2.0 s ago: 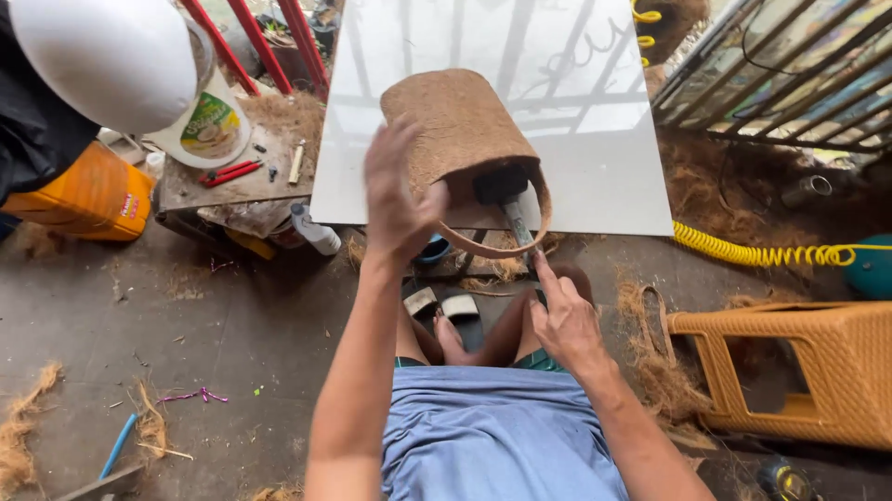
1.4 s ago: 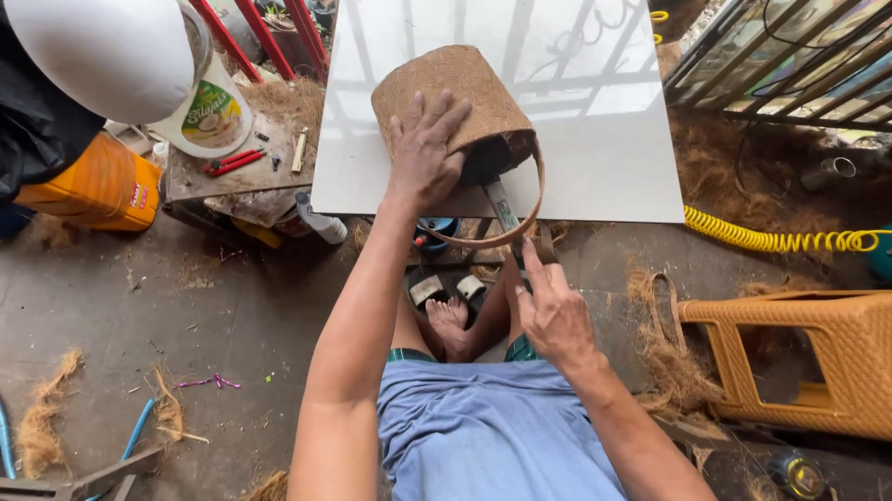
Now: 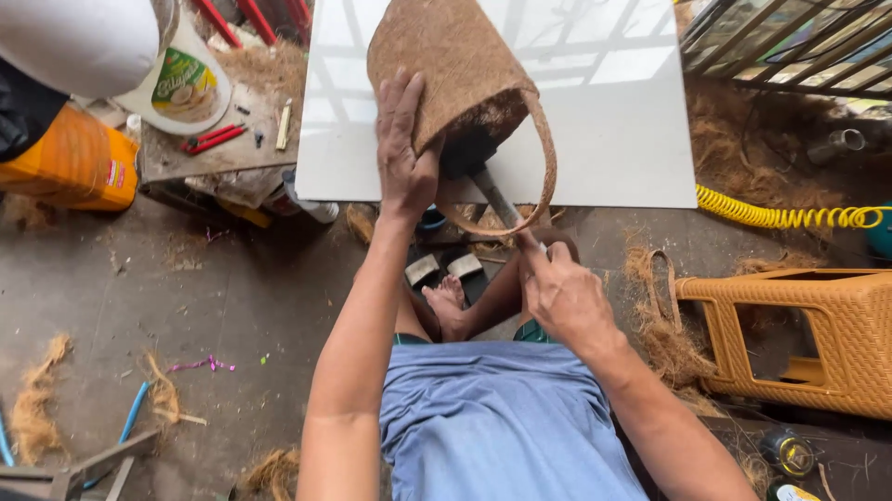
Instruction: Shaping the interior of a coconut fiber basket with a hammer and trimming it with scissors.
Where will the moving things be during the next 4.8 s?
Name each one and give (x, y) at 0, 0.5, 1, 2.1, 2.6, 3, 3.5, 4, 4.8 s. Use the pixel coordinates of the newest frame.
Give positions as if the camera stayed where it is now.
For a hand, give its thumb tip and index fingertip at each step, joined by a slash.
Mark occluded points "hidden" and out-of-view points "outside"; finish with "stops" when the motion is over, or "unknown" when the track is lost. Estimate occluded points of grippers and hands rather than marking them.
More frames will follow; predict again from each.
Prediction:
coconut fiber basket: (446, 84) (429, 106) (408, 134) (448, 96) (437, 104) (431, 107) (411, 109) (405, 101) (420, 111)
black rubber mallet: (495, 198) (480, 213) (474, 204) (511, 172) (487, 184) (482, 189) (475, 198) (473, 189) (617, 284)
right hand: (532, 273)/(518, 222) (540, 278)/(496, 236) (505, 277)/(505, 226) (544, 246)/(545, 195) (525, 250)/(521, 203) (525, 250)/(519, 203) (520, 256)/(507, 207) (520, 254)/(509, 204) (664, 368)/(646, 302)

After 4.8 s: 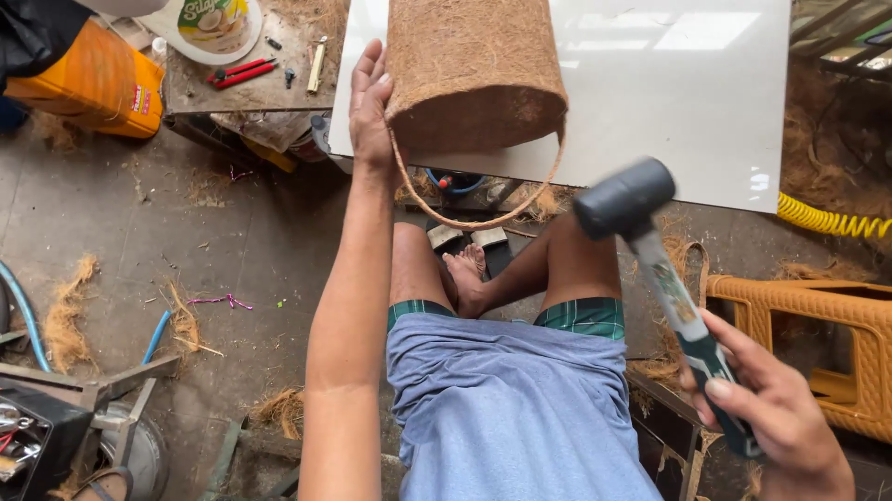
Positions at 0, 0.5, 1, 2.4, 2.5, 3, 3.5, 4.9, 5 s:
coconut fiber basket: (474, 67) (489, 66) (495, 62) (484, 68) (480, 68) (488, 74) (487, 77) (523, 76) (516, 61)
black rubber mallet: (669, 289) (533, 228) (518, 201) (526, 196) (531, 195) (544, 189) (521, 174) (552, 184) (554, 193)
left hand: (387, 83)/(378, 41) (407, 91)/(396, 49) (410, 95)/(397, 53) (551, 83)/(559, 25) (564, 87)/(567, 28) (568, 88)/(566, 26) (478, 52)/outside (566, 78)/(571, 17) (541, 70)/(567, 11)
right hand: (710, 388)/(698, 313) (553, 292)/(556, 242) (534, 264)/(538, 224) (534, 255)/(535, 216) (540, 246)/(539, 213) (549, 237)/(547, 207) (531, 245)/(544, 201) (578, 255)/(582, 204) (583, 275)/(589, 219)

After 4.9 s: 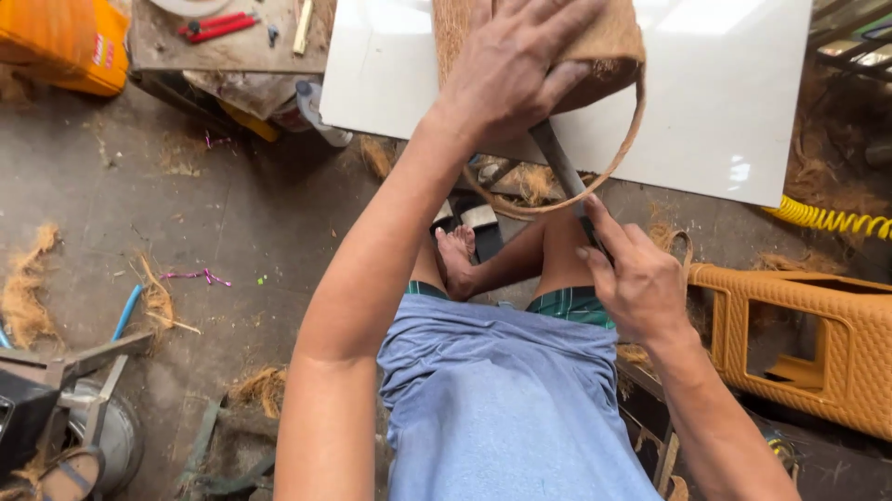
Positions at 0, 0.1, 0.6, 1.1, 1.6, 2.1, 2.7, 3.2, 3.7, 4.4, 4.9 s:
coconut fiber basket: (541, 49) (535, 32) (456, 57) (441, 78) (444, 77) (450, 88) (527, 115) (520, 107) (521, 108) (518, 95) (503, 112)
black rubber mallet: (564, 170) (566, 180) (677, 254) (664, 92) stops
left hand: (588, 54)/outside (562, 43)/outside (443, 90)/(494, 72) (423, 136)/(473, 109) (438, 137)/(491, 99) (439, 137)/(491, 97) (505, 177)/(552, 141) (498, 172)/(543, 136) (496, 172)/(541, 134) (468, 168)/(522, 122) (470, 200)/(509, 173)
right hand: (585, 245)/(593, 193) (591, 267)/(599, 208) (697, 339)/(690, 278) (650, 163)/(682, 123) (533, 184)/(482, 179) (591, 197)/(589, 176) (572, 227)/(590, 206) (562, 217)/(582, 215) (598, 212)/(596, 239) (665, 209)/(657, 227) (558, 225)/(549, 184)

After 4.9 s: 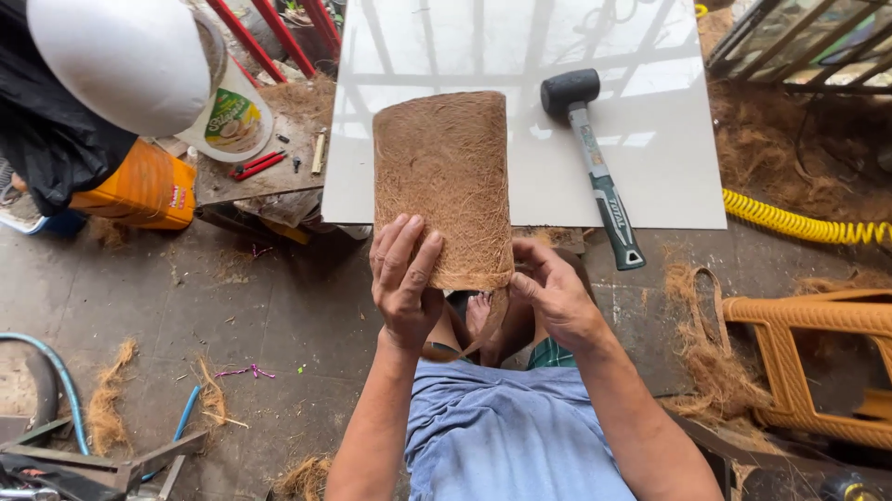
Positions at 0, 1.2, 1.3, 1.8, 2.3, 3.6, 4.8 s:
coconut fiber basket: (443, 192) (448, 285) (447, 288) (403, 297) (418, 299) (375, 272) outside
left hand: (427, 259)/(448, 234) (447, 329)/(401, 257) (449, 328)/(401, 256) (377, 311)/(343, 277) (413, 309)/(372, 279) (314, 351)/(309, 298) outside/(842, 471)
right hand: (509, 270)/(502, 240) (470, 296)/(474, 259) (444, 295)/(442, 271) (561, 250)/(553, 258) (436, 293)/(438, 296) (486, 271)/(474, 224) outside

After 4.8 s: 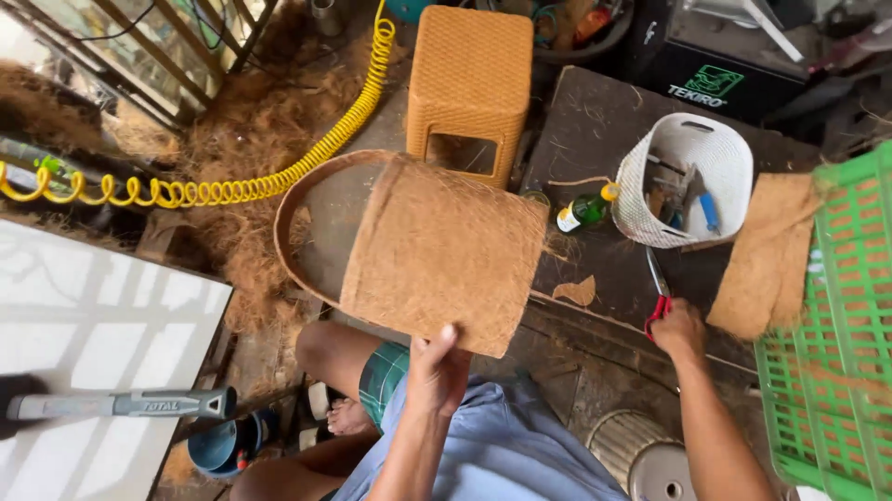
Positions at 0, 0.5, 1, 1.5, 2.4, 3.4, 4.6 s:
coconut fiber basket: (439, 255) (427, 282) (386, 339) (344, 403) outside outside outside
red-handled scissors: (659, 295) (663, 289) (640, 310) (467, 279) (314, 383) outside outside
left hand: (452, 330)/(447, 290) (427, 351)/(422, 307) (353, 405)/(349, 342) (297, 483)/(299, 419) outside outside outside
right hand: (663, 321)/(668, 311) (662, 325)/(676, 313) (636, 340)/(637, 335) (497, 320)/(489, 283) (354, 374)/(321, 366) outside outside

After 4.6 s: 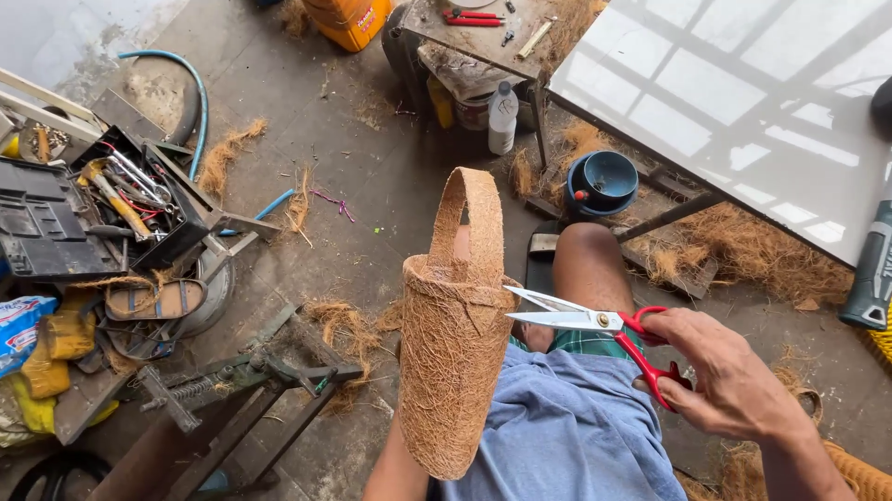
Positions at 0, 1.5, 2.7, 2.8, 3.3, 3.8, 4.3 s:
coconut fiber basket: (453, 355) (455, 353) (448, 356) (449, 356) (449, 352) (478, 291) (518, 287)
red-handled scissors: (608, 323) (600, 314) (579, 307) (579, 308) (580, 306) (572, 293) (584, 335)
left hand: (399, 362)/(420, 340) (410, 358)/(427, 329) (402, 366)/(416, 331) (402, 366)/(416, 331) (423, 346)/(434, 308) (436, 332)/(438, 286) (494, 338)/(463, 260)
right hand: (655, 375)/(640, 322) (636, 363)/(627, 327) (602, 356)/(602, 311) (601, 356)/(602, 312) (604, 351)/(598, 314) (560, 369)/(562, 306) (549, 393)/(590, 336)

